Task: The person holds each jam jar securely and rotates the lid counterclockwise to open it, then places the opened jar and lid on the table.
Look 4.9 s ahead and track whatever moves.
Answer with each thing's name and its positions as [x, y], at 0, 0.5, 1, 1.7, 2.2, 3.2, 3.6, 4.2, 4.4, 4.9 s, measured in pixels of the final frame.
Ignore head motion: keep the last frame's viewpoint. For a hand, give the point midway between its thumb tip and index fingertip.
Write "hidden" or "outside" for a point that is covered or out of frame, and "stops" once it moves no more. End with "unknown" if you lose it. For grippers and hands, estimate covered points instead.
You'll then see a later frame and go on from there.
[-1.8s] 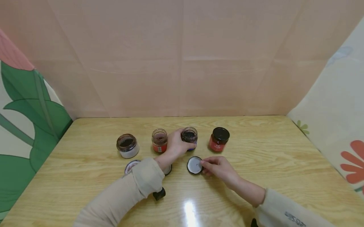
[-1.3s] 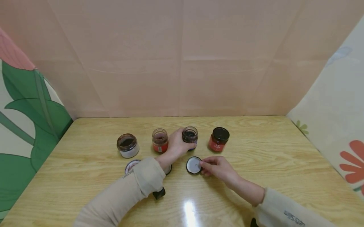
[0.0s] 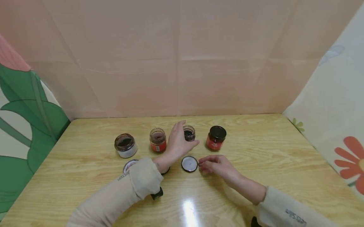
red-labeled glass jar of red jam: [215, 140] [215, 140] [215, 140] [216, 140] [215, 139] [215, 142] [216, 142] [214, 144] [212, 145] [211, 147]
black jar lid with white inside: [217, 132] [217, 132] [217, 132] [218, 132] [217, 133] [218, 137] [218, 136] [219, 138] [218, 139] [216, 141]
left hand: [199, 130] [202, 130] [214, 133] [225, 136] [224, 136] [225, 142] [226, 142] [226, 144] [224, 145] [223, 149]
right hand: [208, 164] [211, 162] [224, 154] [236, 147] [238, 148] [238, 146] [240, 146] [232, 141] [227, 142] [218, 142]

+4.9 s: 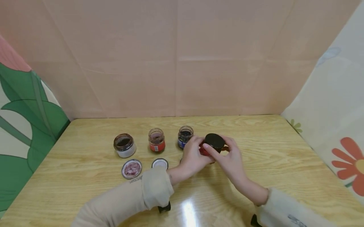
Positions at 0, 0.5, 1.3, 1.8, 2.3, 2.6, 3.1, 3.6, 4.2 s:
red-labeled glass jar of red jam: [209, 148] [208, 149] [208, 151] [208, 157] [206, 155] stops
black jar lid with white inside: [214, 141] [212, 144] [213, 146] [213, 153] [212, 150] [210, 146] stops
left hand: [221, 149] [221, 150] [221, 154] [220, 159] [219, 156] [216, 153] [217, 154] stops
right hand: [216, 142] [214, 142] [213, 146] [214, 152] [215, 148] [217, 146] [218, 148] [219, 149] [216, 147]

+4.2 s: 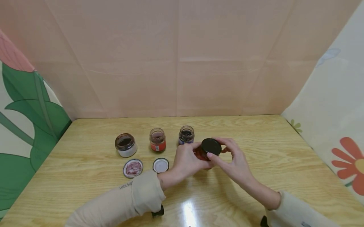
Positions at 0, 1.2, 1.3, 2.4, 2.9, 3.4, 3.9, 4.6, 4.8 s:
red-labeled glass jar of red jam: [205, 152] [209, 153] [209, 153] [207, 147] [208, 145] [211, 143] [213, 142] stops
black jar lid with white inside: [212, 146] [217, 145] [219, 144] [230, 147] [230, 155] [230, 160] [227, 163] [222, 164] [222, 164]
left hand: [219, 156] [223, 157] [223, 156] [219, 148] [218, 146] [221, 144] stops
right hand: [217, 147] [218, 142] [220, 141] [235, 141] [236, 148] [236, 154] [235, 157] [231, 160] [230, 160]

